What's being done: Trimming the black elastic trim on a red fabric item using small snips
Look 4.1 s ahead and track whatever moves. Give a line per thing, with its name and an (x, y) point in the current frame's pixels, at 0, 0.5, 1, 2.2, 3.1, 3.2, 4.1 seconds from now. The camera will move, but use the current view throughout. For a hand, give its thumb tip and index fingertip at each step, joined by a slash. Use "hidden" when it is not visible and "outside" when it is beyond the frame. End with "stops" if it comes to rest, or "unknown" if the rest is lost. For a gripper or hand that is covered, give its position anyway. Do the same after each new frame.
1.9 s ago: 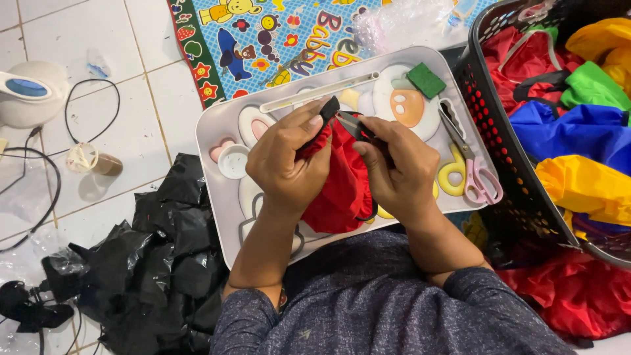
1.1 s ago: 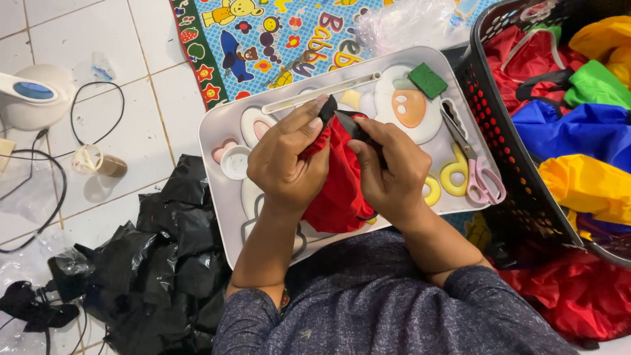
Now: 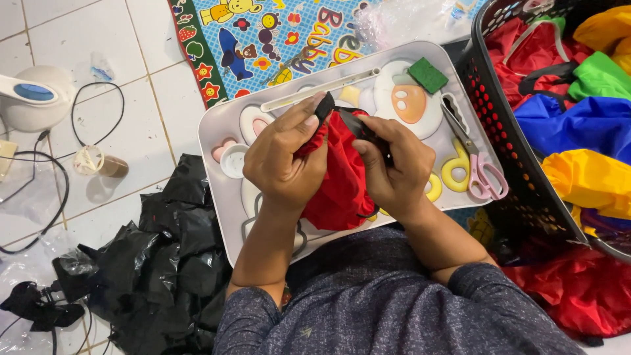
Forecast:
small black thread snips: (363, 131) (358, 129) (381, 134) (366, 126) (374, 131) (367, 131) (382, 132)
left hand: (325, 107)/(318, 120) (322, 110)/(320, 121) (325, 112)/(315, 123) (332, 125)/(314, 115) stops
right hand: (355, 137)/(360, 116) (349, 135)/(353, 112) (376, 140)/(381, 113) (364, 135)/(365, 106) (369, 143)/(371, 115) (364, 143)/(366, 116) (369, 143)/(376, 109)

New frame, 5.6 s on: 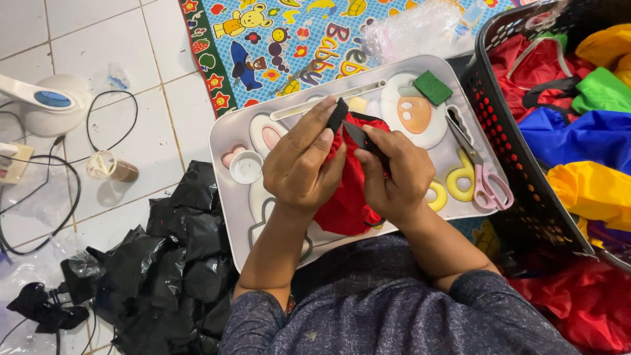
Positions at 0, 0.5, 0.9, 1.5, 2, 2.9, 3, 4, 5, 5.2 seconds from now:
red fabric garment with black elastic trim: (349, 177) (352, 178) (354, 177) (355, 178) (352, 176) (349, 178) (348, 176) (335, 172) (355, 191) (352, 187)
small black thread snips: (366, 142) (368, 137) (379, 138) (373, 139) (404, 118) (406, 124) (407, 123) (594, 275) (450, 111) (437, 107)
left hand: (345, 135)/(336, 129) (342, 127)/(335, 131) (345, 127)/(338, 132) (345, 131)/(336, 136) (335, 125)/(339, 123) (345, 127)/(336, 119) (336, 123)/(327, 115) (305, 127)/(312, 108) (362, 171)/(361, 148) (354, 161)/(349, 144)
right hand: (358, 147)/(364, 122) (361, 145)/(370, 120) (374, 147)/(380, 119) (367, 146)/(372, 120) (410, 131)/(398, 104) (405, 143)/(409, 110) (405, 139)/(407, 110) (609, 278)/(571, 299) (416, 117)/(413, 111) (409, 119)/(400, 111)

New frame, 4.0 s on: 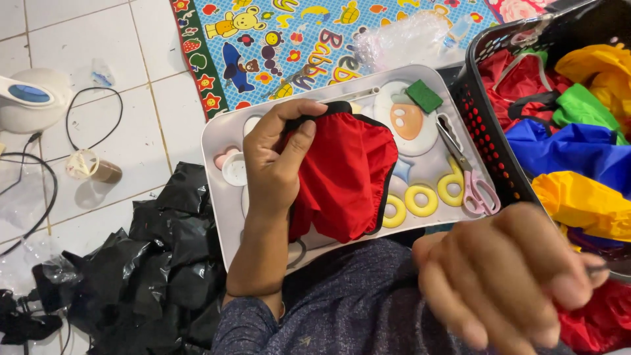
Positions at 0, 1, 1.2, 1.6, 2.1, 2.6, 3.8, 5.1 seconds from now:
red fabric garment with black elastic trim: (339, 175) (356, 195) (353, 191) (351, 185) (367, 167) (367, 169) (350, 189) (347, 190)
small black thread snips: (595, 269) (449, 121) (436, 117) (421, 130) (434, 165) (441, 151) (366, 141) (364, 145)
left hand: (311, 129)/(320, 111) (365, 174)/(364, 152) (357, 165)/(352, 148) (345, 149)/(345, 140) (338, 146)/(341, 158) (354, 158)/(349, 162) (341, 141)/(324, 104) (329, 143)/(319, 97)
right hand: (606, 273)/(576, 292) (418, 125)/(413, 120) (411, 127)/(401, 120) (383, 124)/(393, 121) (431, 119)/(429, 132) (416, 131)/(419, 126) (364, 149)/(371, 127) (369, 152)/(367, 134)

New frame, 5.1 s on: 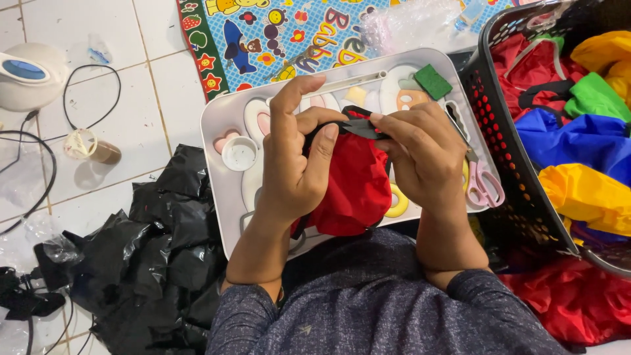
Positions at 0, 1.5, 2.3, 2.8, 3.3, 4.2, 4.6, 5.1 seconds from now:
small black thread snips: (367, 129) (400, 127) (414, 153) (416, 134) (457, 103) (393, 128) (404, 131) (431, 125)
left hand: (329, 127)/(318, 76) (324, 125)/(332, 121) (311, 125)/(302, 149) (317, 109)/(313, 109) (292, 128)/(294, 138) (366, 141)/(359, 123) (325, 121)/(321, 127) (319, 124)/(303, 137)
right hand: (372, 137)/(370, 117) (378, 130)/(375, 131) (431, 109)/(425, 121) (380, 114)/(388, 112) (427, 101)/(424, 100) (364, 125)/(364, 124) (375, 135)/(371, 130) (395, 124)/(395, 124)

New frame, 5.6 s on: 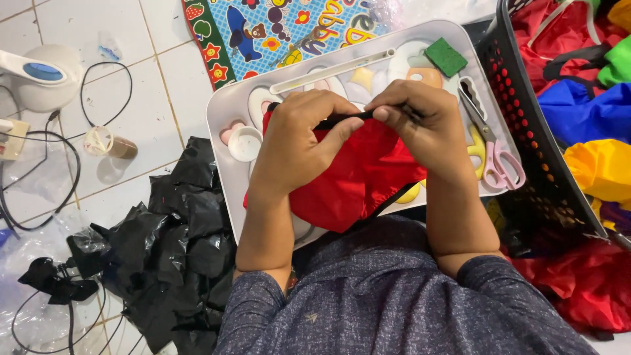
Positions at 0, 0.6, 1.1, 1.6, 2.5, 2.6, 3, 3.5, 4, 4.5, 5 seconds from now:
red fabric garment with black elastic trim: (349, 170) (343, 160) (338, 164) (337, 168) (339, 167) (338, 166) (335, 160) (338, 163) (330, 164) (320, 162) (320, 146)
small black thread snips: (411, 112) (414, 95) (390, 100) (405, 114) (451, 100) (452, 100) (425, 118) (418, 84) (370, 106) (403, 115) (407, 131)
left hand: (357, 127)/(354, 120) (314, 120)/(309, 113) (317, 125)/(313, 116) (314, 127)/(319, 113) (303, 127)/(304, 131) (298, 130)/(300, 131) (313, 115)/(305, 90) (339, 121)/(335, 108) (321, 116)/(312, 102) (319, 113)/(307, 103) (281, 100)/(277, 117)
right hand: (374, 114)/(372, 113) (399, 111)/(412, 73) (376, 114)/(383, 88) (370, 120)/(370, 106) (403, 111)/(409, 85) (405, 112)/(409, 87) (379, 118)/(387, 106) (391, 115)/(407, 71) (366, 117)/(370, 91) (359, 115)/(388, 64) (401, 88)/(412, 102)

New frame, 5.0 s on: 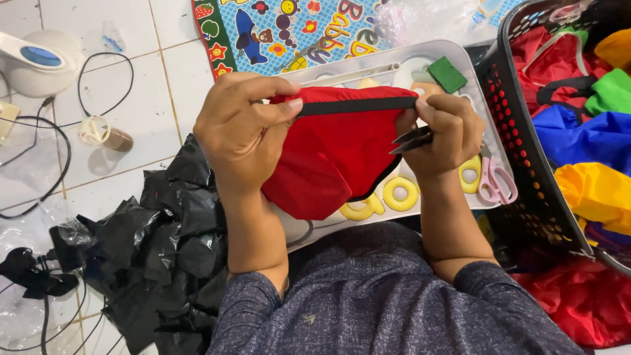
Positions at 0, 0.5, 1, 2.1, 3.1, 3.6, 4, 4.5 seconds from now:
red fabric garment with black elastic trim: (333, 148) (337, 152) (335, 163) (337, 162) (337, 164) (343, 160) (346, 149) (342, 147)
small black thread snips: (415, 139) (420, 136) (416, 122) (380, 114) (419, 106) (412, 94) (422, 92) (372, 111)
left hand: (301, 100)/(297, 116) (311, 113)/(299, 107) (363, 129)/(358, 118) (339, 107)/(356, 106) (335, 114)/(329, 115) (352, 129)/(377, 107) (355, 124)/(366, 83) (350, 123)/(355, 60)
right hand: (411, 98)/(423, 112) (397, 111)/(402, 102) (386, 121)/(379, 115) (381, 122)/(374, 98) (397, 106)/(391, 107) (392, 98)/(391, 94) (411, 105)/(412, 83) (367, 122)/(381, 98)

